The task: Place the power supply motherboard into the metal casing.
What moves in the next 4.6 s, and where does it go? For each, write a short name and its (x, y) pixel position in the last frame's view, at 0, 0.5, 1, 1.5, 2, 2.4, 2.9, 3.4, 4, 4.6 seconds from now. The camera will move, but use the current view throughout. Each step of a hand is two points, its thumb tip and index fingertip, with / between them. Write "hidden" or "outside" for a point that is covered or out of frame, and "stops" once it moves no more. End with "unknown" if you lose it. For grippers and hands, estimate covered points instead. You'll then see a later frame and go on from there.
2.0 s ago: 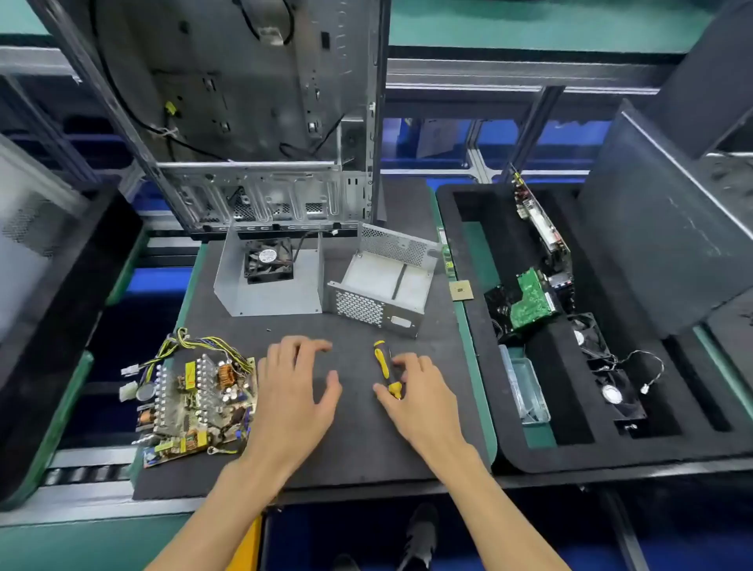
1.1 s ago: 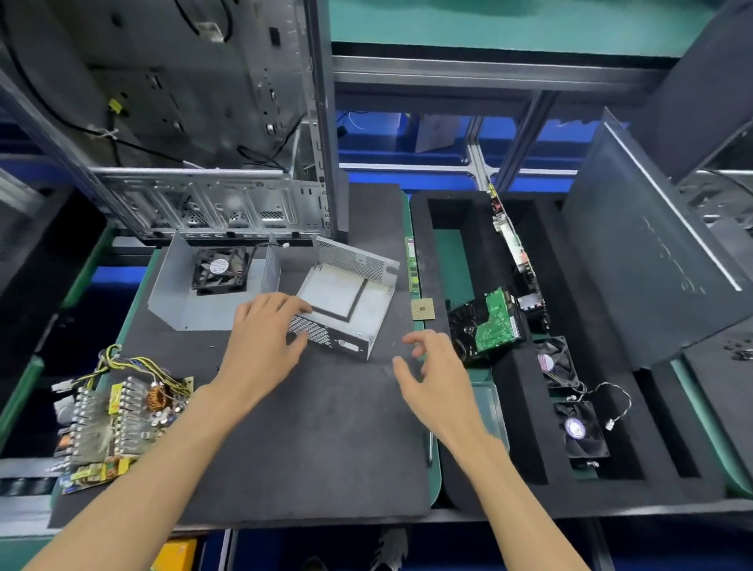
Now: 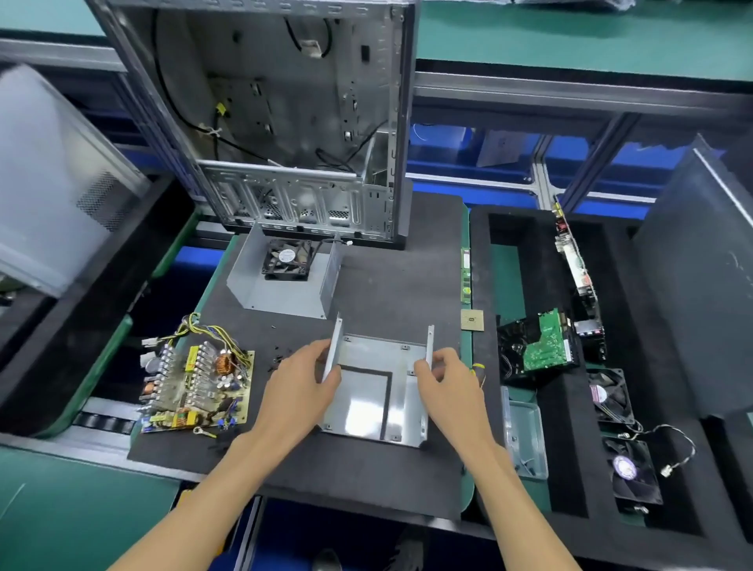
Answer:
perforated metal power supply casing: (376, 386) (352, 415) stops
power supply circuit board with wires: (198, 383) (210, 385) (214, 382) (200, 378) (208, 317) (344, 314) (400, 346) (397, 368) (387, 389) (380, 379)
left hand: (335, 364)/(339, 340) (207, 348)/(189, 332) (176, 385)/(152, 373) (144, 390)/(128, 384) (124, 343)/(111, 336) (296, 322)/(259, 265) (361, 326)/(364, 320) (366, 371)/(346, 370) (363, 405)/(389, 345) (370, 389)/(373, 327)
right hand: (420, 360)/(426, 362) (283, 330)/(293, 328) (193, 381)/(228, 352) (188, 353)/(229, 327) (187, 306)/(213, 289) (359, 282)/(363, 280) (434, 273)/(439, 276) (375, 268)/(423, 299) (341, 303)/(387, 336) (425, 303)/(402, 307)

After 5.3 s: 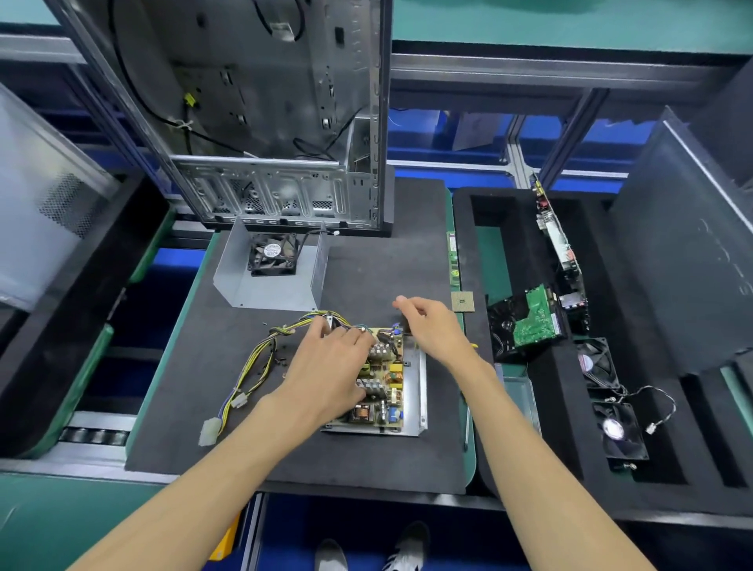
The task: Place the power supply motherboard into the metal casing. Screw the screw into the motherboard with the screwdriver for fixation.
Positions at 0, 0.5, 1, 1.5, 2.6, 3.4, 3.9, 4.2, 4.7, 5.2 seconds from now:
yellow and grey screwdriver: (466, 418) (466, 418) (466, 418) (466, 418) (466, 418) (466, 418) (469, 394) (492, 382) (315, 350) (320, 354)
left hand: (360, 381)/(369, 341) (346, 362)/(361, 318) (266, 329)/(275, 325) (266, 318)/(285, 312) (369, 397)/(373, 350) (370, 393)/(376, 342) (330, 331)/(349, 321) (281, 331)/(299, 327) (258, 383)/(263, 381) (276, 372)/(281, 375)
right hand: (399, 296)/(393, 309) (404, 310)/(417, 302) (416, 320)/(410, 317) (415, 318)/(412, 308) (412, 318)/(405, 321) (412, 317)/(405, 325) (471, 352)/(484, 359) (479, 309)/(480, 327) (339, 306)/(333, 309) (366, 327)/(363, 313)

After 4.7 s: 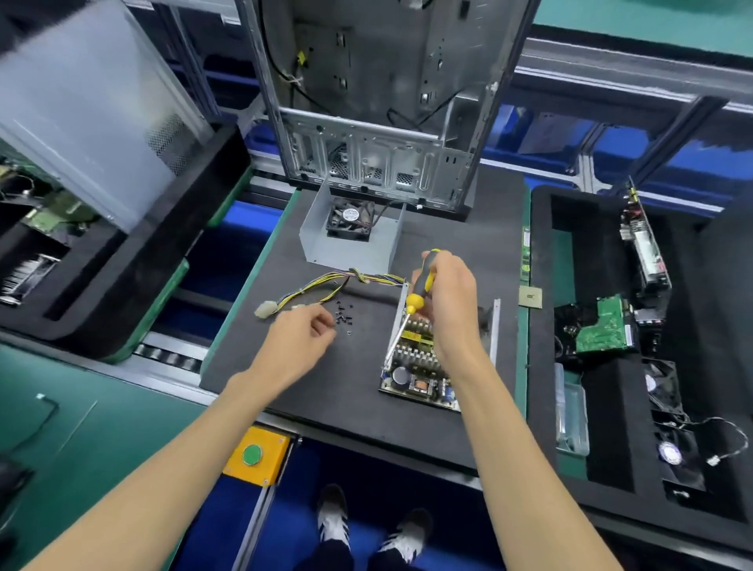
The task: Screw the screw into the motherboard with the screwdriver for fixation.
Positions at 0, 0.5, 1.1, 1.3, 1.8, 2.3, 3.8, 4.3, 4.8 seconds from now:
yellow and grey screwdriver: (414, 303) (412, 311) (459, 312) (468, 319) (488, 333) (526, 360) (493, 409) (492, 410) (489, 393)
power supply circuit board with wires: (424, 353) (424, 353) (424, 353) (424, 353) (424, 353) (424, 353) (429, 357) (431, 359) (438, 364)
small black screw: hidden hidden (390, 300) (400, 306) (420, 316) (447, 350) (459, 420) (459, 422) hidden
left hand: (328, 333)/(334, 331) (342, 328)/(345, 331) (387, 303)/(394, 303) (396, 309)/(404, 310) (413, 313)/(416, 319) (442, 348)/(443, 352) (424, 395)/(427, 384) (424, 399)/(427, 388) (417, 373)/(434, 371)
right hand: (429, 271)/(422, 272) (447, 297)/(444, 284) (493, 321)/(503, 305) (501, 330)/(502, 307) (524, 340)/(534, 322) (565, 354)/(579, 337) (494, 391)/(504, 364) (490, 391)/(499, 364) (459, 382)/(491, 381)

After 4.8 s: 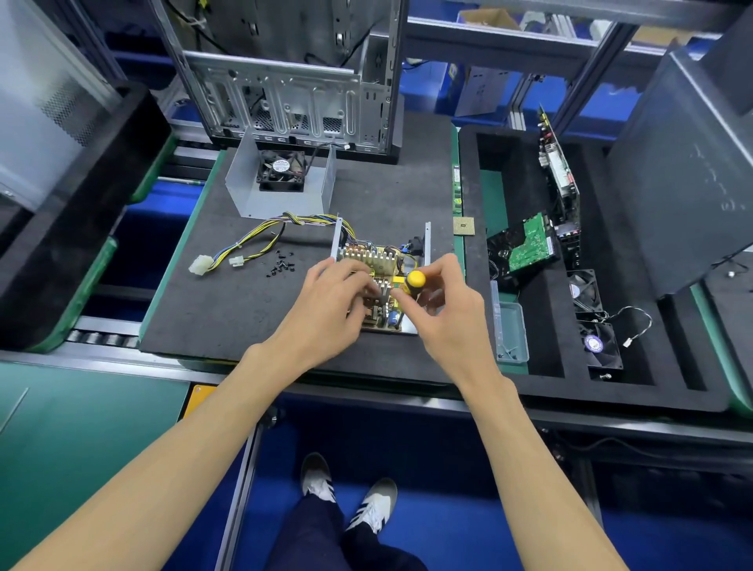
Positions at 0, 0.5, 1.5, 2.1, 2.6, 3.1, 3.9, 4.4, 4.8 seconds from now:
power supply circuit board with wires: (376, 285) (388, 319) stops
left hand: (356, 295)/(373, 292) (418, 282)/(420, 271) (423, 283)/(399, 273) (437, 267)/(386, 277) (427, 279)/(410, 269) (410, 288)/(421, 283) (430, 278)/(411, 263) (425, 278)/(418, 269) (425, 283)/(415, 274)
right hand: (393, 292)/(421, 284) (399, 298)/(403, 277) (391, 301)/(397, 299) (389, 303)/(415, 312) (396, 299)/(400, 309) (399, 300)/(410, 303) (398, 299)/(411, 297) (398, 296)/(403, 288) (399, 300)/(406, 296)

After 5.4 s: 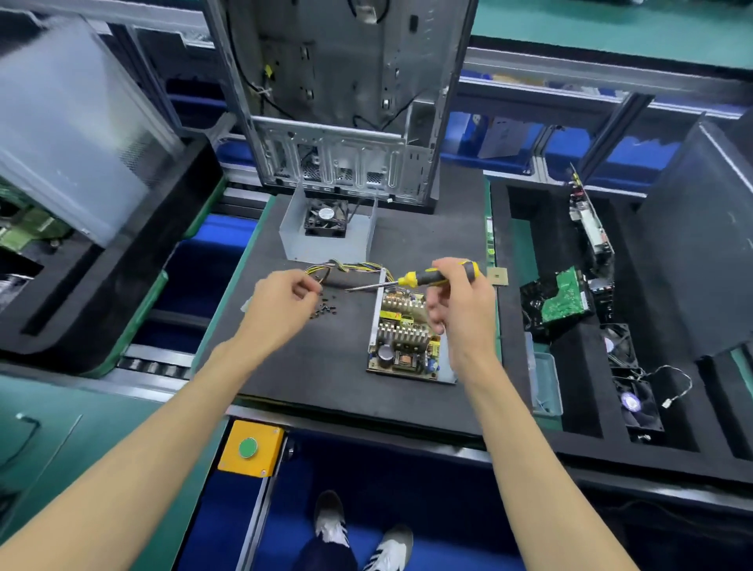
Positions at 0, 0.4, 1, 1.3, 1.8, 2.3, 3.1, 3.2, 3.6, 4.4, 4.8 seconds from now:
yellow and grey screwdriver: (408, 280) (371, 279) (394, 276) (418, 276) (448, 289) (458, 299) (409, 340) (409, 340) (404, 338) (376, 328) (373, 325)
small black screw: hidden (313, 314) (333, 275) (359, 264) (389, 276) (406, 293) (377, 368) hidden hidden hidden hidden
left hand: (309, 295)/(321, 297) (307, 320)/(309, 317) (326, 292)/(332, 285) (348, 267)/(357, 261) (381, 279)/(388, 276) (398, 300)/(403, 291) (368, 334)/(373, 332) (369, 335)/(371, 330) (368, 335)/(369, 329) (398, 334)/(378, 327) (392, 330)/(377, 319)
right hand: (436, 266)/(424, 277) (395, 273)/(396, 278) (416, 273)/(407, 278) (442, 274)/(435, 282) (473, 289)/(461, 292) (483, 293)/(466, 299) (408, 330)/(410, 335) (400, 335)/(404, 338) (388, 341)/(394, 340) (365, 342)/(386, 334) (367, 346)/(381, 342)

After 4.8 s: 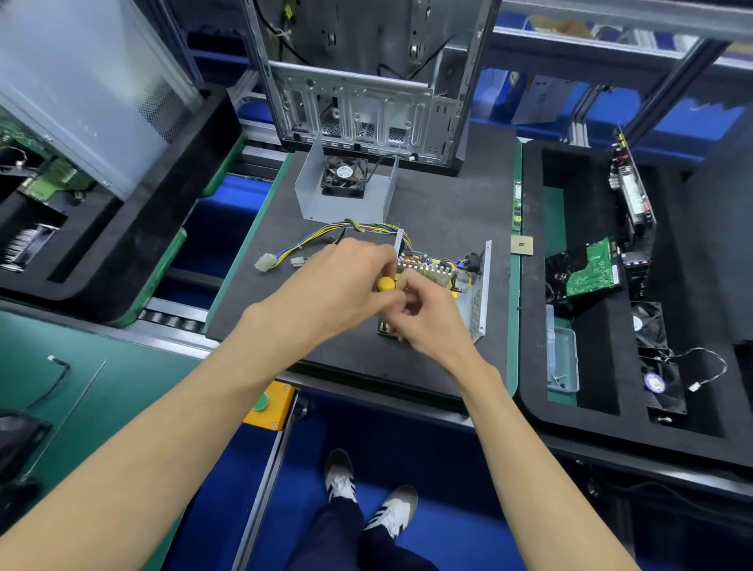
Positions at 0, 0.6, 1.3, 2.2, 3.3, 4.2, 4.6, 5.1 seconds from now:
yellow and grey screwdriver: (386, 285) (405, 281) (448, 276) (479, 256) (472, 255) (461, 259) (449, 287) (414, 303)
small black screw: hidden hidden (398, 312) (406, 267) (406, 257) (401, 264) (392, 320) hidden
left hand: (405, 291)/(390, 279) (403, 274)/(398, 269) (391, 308)/(396, 298) (399, 269)/(403, 265) (398, 262)/(402, 256) (394, 268)/(400, 259) (362, 281)/(371, 280) (367, 295)/(385, 291)
right hand: (379, 307)/(393, 304) (392, 295)/(399, 299) (464, 252)/(454, 263) (503, 241)/(489, 245) (497, 246)/(484, 247) (491, 247)/(472, 249) (468, 262)/(455, 273) (401, 303)/(400, 302)

